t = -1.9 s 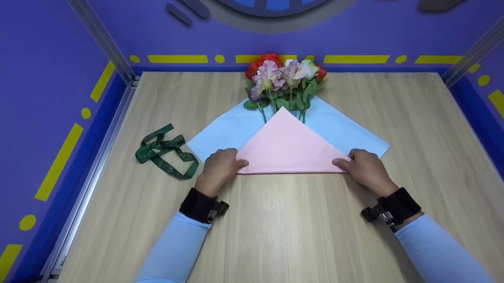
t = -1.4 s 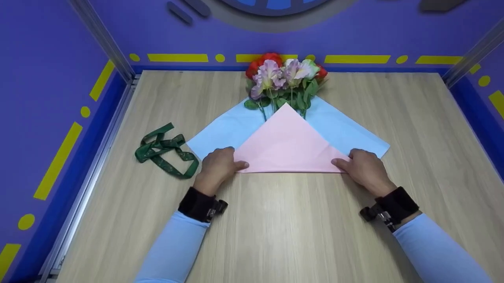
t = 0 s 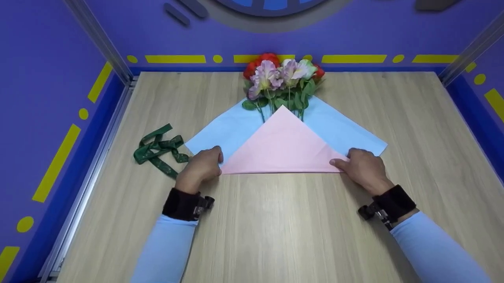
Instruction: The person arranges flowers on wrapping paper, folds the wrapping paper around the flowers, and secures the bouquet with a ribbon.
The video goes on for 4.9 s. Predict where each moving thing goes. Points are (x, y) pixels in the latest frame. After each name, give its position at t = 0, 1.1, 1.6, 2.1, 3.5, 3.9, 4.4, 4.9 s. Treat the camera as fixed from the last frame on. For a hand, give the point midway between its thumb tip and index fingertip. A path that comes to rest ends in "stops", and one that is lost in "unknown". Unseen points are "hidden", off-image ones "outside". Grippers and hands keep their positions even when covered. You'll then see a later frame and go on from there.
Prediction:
left hand: (223, 169) (282, 192) (281, 196) unknown
right hand: (343, 166) (343, 165) (338, 157) (293, 185) (328, 193) (352, 192) (352, 179) (309, 198)

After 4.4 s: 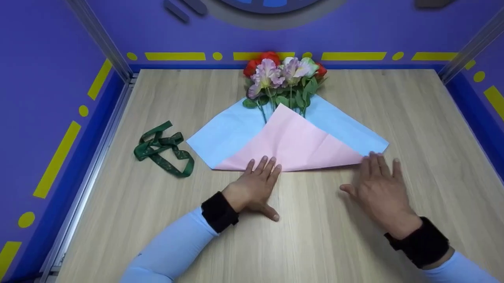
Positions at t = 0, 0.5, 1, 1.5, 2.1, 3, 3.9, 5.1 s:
right hand: (351, 176) (308, 194) (352, 189) (328, 176) unknown

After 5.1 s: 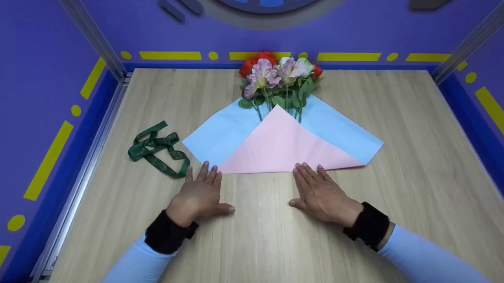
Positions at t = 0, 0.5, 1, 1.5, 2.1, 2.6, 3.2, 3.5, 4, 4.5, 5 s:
pink and blue wrapping paper: (281, 139) (282, 139) (282, 139) (281, 139) (283, 138) (282, 139) (282, 139) (284, 136) (286, 138) (293, 137) (293, 136)
left hand: (230, 192) (220, 178) (209, 135) (200, 138) (201, 121) (222, 153) (250, 158) (251, 163) (257, 153) (272, 133) (275, 131)
right hand: (296, 188) (295, 188) (278, 175) unknown

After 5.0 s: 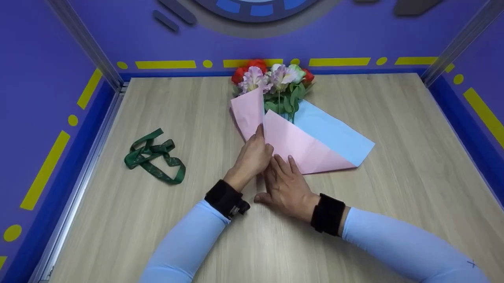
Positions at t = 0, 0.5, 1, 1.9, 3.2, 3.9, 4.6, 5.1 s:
left hand: (267, 136) (281, 138) (285, 143) (280, 158) (272, 164) (275, 167) (257, 149) (261, 165)
right hand: (263, 183) (268, 189) (269, 193) (269, 191) (279, 185) (273, 191) stops

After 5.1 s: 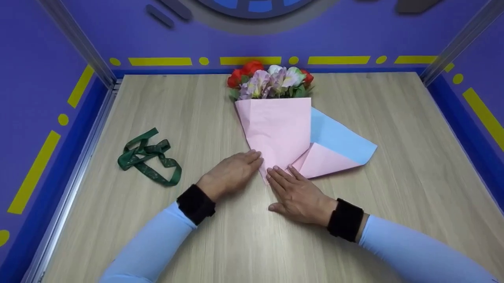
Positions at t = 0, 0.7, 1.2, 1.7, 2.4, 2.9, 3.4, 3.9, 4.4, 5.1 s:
left hand: (259, 166) (254, 166) (253, 167) (263, 168) (259, 156) (258, 153) (257, 151) unknown

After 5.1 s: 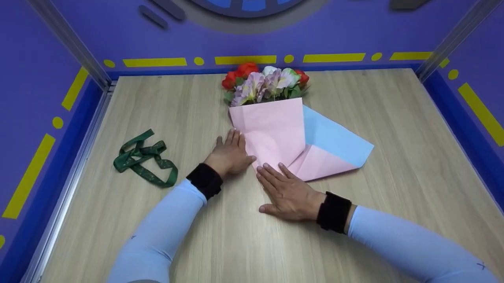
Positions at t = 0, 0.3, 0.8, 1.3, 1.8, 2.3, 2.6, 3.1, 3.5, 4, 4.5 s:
left hand: (251, 148) (250, 146) (248, 143) (247, 139) (245, 136) (243, 134) (243, 133) (236, 124) (253, 167) (252, 174) (250, 171)

